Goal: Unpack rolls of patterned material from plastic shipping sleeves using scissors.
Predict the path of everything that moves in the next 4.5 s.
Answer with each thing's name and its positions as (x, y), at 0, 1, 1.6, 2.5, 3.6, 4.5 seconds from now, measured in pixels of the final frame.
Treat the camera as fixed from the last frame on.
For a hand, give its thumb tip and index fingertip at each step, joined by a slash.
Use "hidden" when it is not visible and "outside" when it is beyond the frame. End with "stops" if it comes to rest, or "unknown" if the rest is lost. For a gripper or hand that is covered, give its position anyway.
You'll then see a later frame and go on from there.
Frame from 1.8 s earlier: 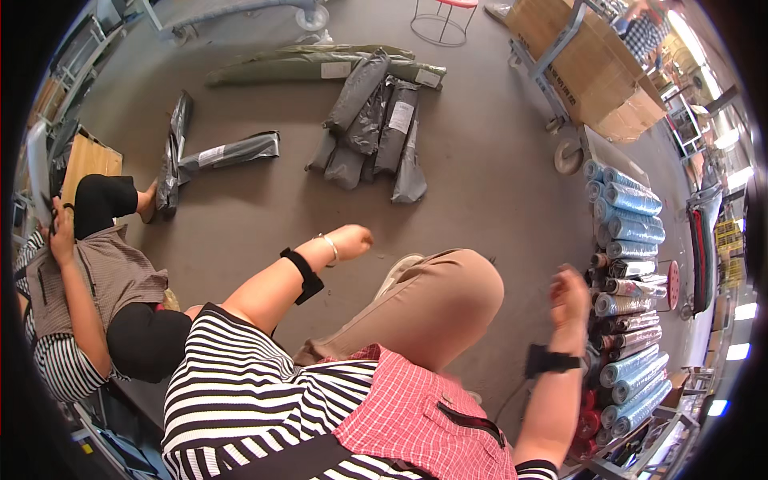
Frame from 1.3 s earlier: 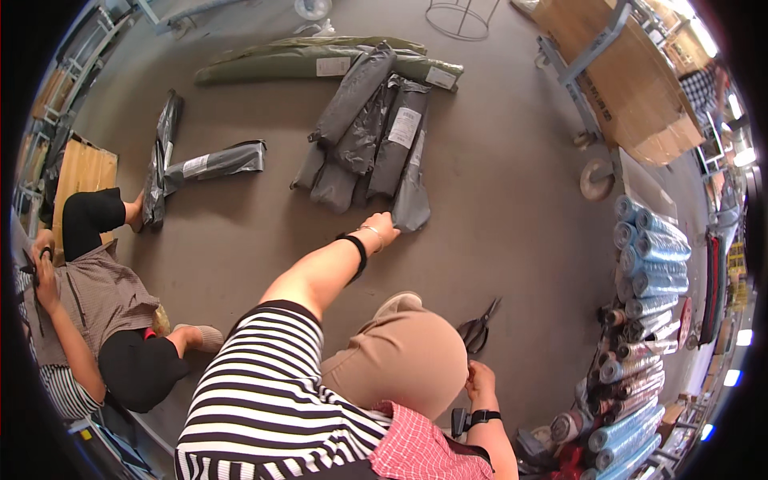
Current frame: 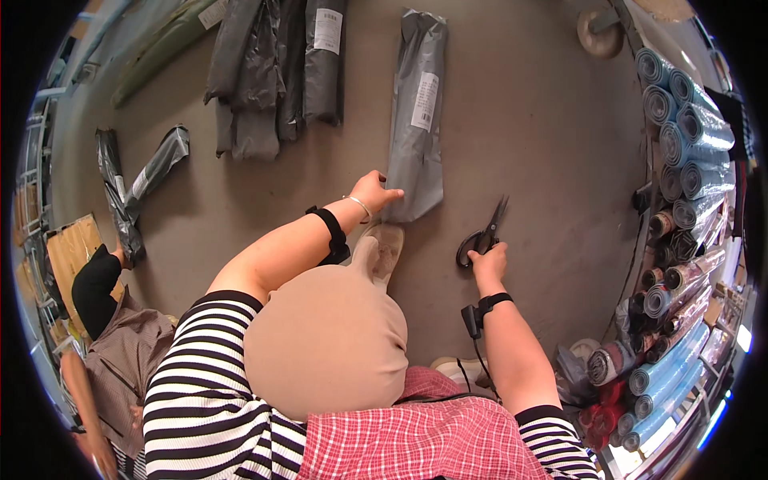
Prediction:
light gray plastic shipping sleeve: (418, 114) (412, 114) (418, 115) (423, 111) (444, 136) (444, 121)
black scissors: (488, 235) (421, 228) (423, 232) (424, 215) (494, 232) (501, 229)
left hand: (400, 193)/(381, 180) (377, 178)/(367, 179) (388, 187)/(384, 188) (401, 184)/(400, 185) (426, 186)/(418, 191) (427, 190)/(429, 196)
right hand: (473, 254)/(494, 249) (415, 245)/(426, 241) (410, 241)/(418, 254) (424, 218)/(420, 242) (486, 236)/(501, 242) (450, 194)/(455, 202)

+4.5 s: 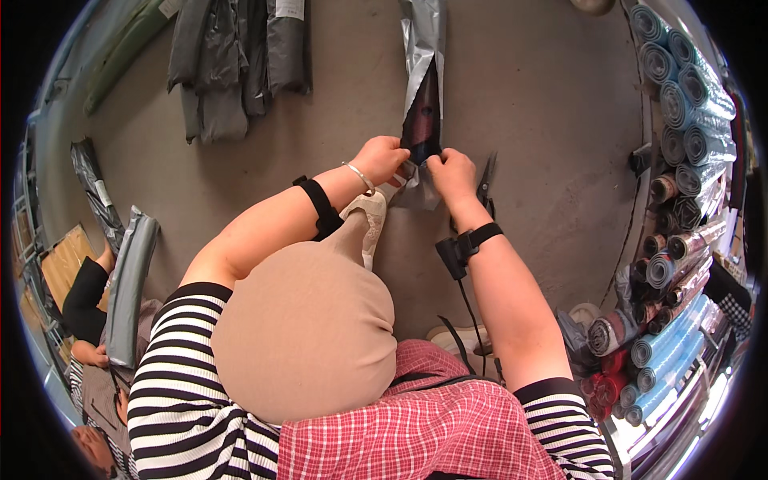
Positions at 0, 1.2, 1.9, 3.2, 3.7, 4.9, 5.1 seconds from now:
light gray plastic shipping sleeve: (421, 78) (424, 79) (582, 115) (702, 404) (691, 371) (690, 379) (704, 375)
pink and blue cartoon-patterned roll: (424, 118) (423, 116) (576, 217) (655, 416) (656, 385) (656, 386) (649, 382)
left hand: (408, 153)/(411, 159) (407, 167)/(408, 175) (473, 166)/(496, 167) (563, 435)/(589, 435) (533, 428)/(537, 425) (539, 408)/(567, 403) (584, 423)/(619, 415)
right hand: (434, 156)/(440, 164) (426, 141)/(426, 139) (541, 241)/(553, 230) (620, 417)/(644, 391) (617, 389)/(651, 361) (640, 378)/(658, 357) (621, 378)/(652, 361)

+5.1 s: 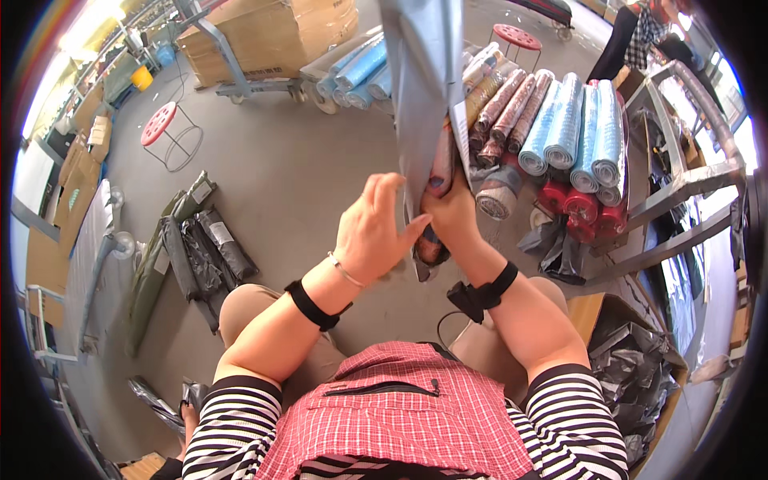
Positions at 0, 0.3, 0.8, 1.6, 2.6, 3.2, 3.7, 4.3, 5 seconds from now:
light gray plastic shipping sleeve: (424, 96) (365, 109) (381, 136) (400, 159) (419, 130) (508, 117) (525, 147) (513, 145) (440, 134)
pink and blue cartoon-patterned roll: (442, 156) (407, 194) (414, 214) hidden (416, 213) (484, 171) (463, 186) (436, 204) (501, 179)
left hand: (422, 220)/(399, 186) (400, 182)/(369, 177) (410, 212)/(385, 211) (411, 223)/(395, 226) (406, 231)/(402, 206) (385, 228)/(386, 228) (385, 217)/(390, 201) (402, 218)/(414, 195) (347, 192)/(351, 179)
right hand: (427, 185)/(445, 154) (404, 213)/(415, 176) (393, 212)/(398, 191) (416, 213)/(418, 196) (416, 171)/(415, 164) (511, 136)/(502, 125) (447, 185)/(449, 166) (528, 133)/(514, 119) (507, 133)/(483, 136)

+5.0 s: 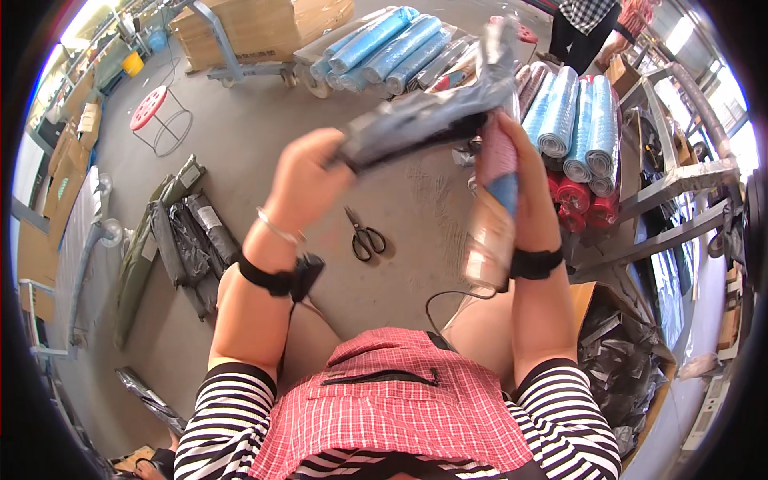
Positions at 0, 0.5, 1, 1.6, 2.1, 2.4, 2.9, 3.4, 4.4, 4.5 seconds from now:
light gray plastic shipping sleeve: (438, 114) (457, 107) (493, 79) (536, 88) (647, 247) (672, 354) hidden hidden hidden hidden
pink and blue cartoon-patterned roll: (497, 162) (473, 156) (449, 149) (434, 165) (475, 167) (479, 171) (493, 152) (359, 106) (442, 160) (440, 165)
left hand: (342, 170)/(346, 157) (355, 215)/(346, 163) (425, 218)/(406, 168) (388, 244)/(390, 202) (354, 215)/(368, 185) (363, 215)/(377, 185) (380, 224)/(386, 187) (334, 143)/(373, 157) (423, 190)/(436, 193) (426, 193)/(429, 191)
right hand: (504, 117)/(480, 119) (476, 137)/(468, 129) (438, 148)/(443, 134) (536, 124)/(523, 133) (666, 280)/(665, 272) (674, 382)/(677, 370) (688, 310)/(685, 302) unknown

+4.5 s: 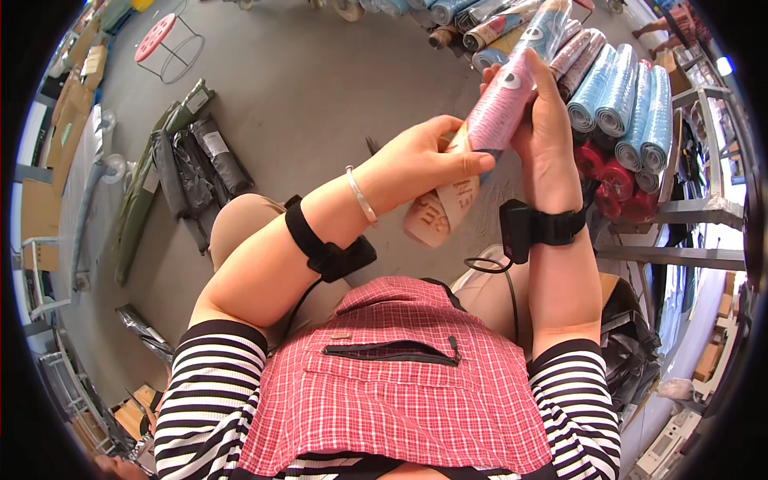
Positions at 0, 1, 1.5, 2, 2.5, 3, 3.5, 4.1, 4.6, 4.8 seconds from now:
pink and blue cartoon-patterned roll: (498, 114) (503, 104) (433, 83) (409, 104) (403, 127) (483, 152) (483, 33) (525, 33) stops
left hand: (482, 146)/(481, 141) (460, 188)/(458, 167) (427, 78)/(399, 26) (315, 18)/outside (283, 37)/(279, 18) (357, 211)/(367, 162) (427, 112)/(422, 98) (492, 69)/(509, 55) (203, 127)/(206, 124) (197, 238)/(204, 236)
right hand: (530, 60)/(506, 65) (519, 81)/(504, 71) (419, 138)/(448, 103) (400, 159)/(426, 116) (422, 167)/(430, 119) (500, 161)/(484, 131) (535, 138)/(539, 112) (537, 148)/(534, 130) (498, 178)/(494, 159) (478, 189)/(473, 173)

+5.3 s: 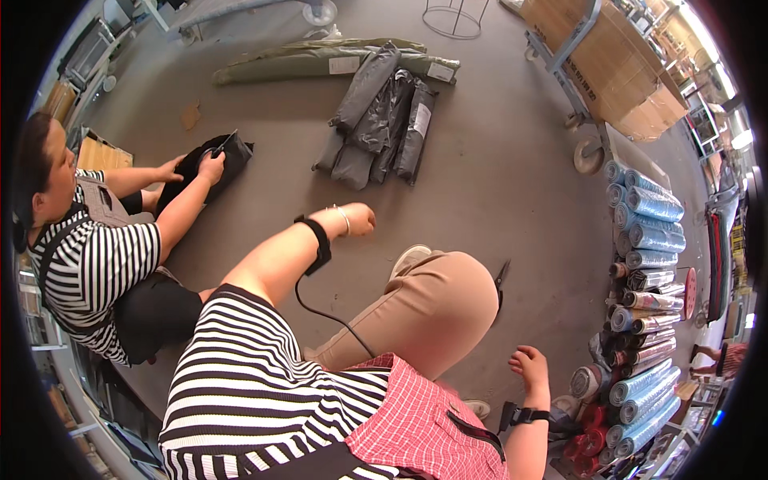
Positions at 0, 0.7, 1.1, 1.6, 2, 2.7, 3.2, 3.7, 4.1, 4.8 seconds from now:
black scissors: (500, 286) (500, 286) (500, 286) (500, 286) (500, 286) (495, 286) (494, 284) (508, 293) (555, 287) (510, 261)
dark gray package with white label: (415, 132) (415, 132) (415, 132) (415, 132) (411, 135) (465, 206) (467, 216) (468, 246) (484, 265) (487, 256)
left hand: (368, 226)/(373, 225) (407, 183)/(390, 163) (399, 106)/(395, 99) (429, 27)/(424, 26) (408, 171)/(388, 157) (449, 252)/(430, 244) (466, 255)/(448, 259) (454, 188)/(449, 176) (441, 233)/(427, 230) (434, 286)/(430, 287)
right hand: (517, 354)/(517, 348) (482, 335)/(481, 333) (488, 329)/(485, 328) (491, 327)/(488, 324) (486, 327)/(496, 325) (478, 312)/(493, 311) (479, 304)/(483, 309) (485, 310)/(487, 310) (533, 296)/(535, 298) (486, 277)/(490, 276)

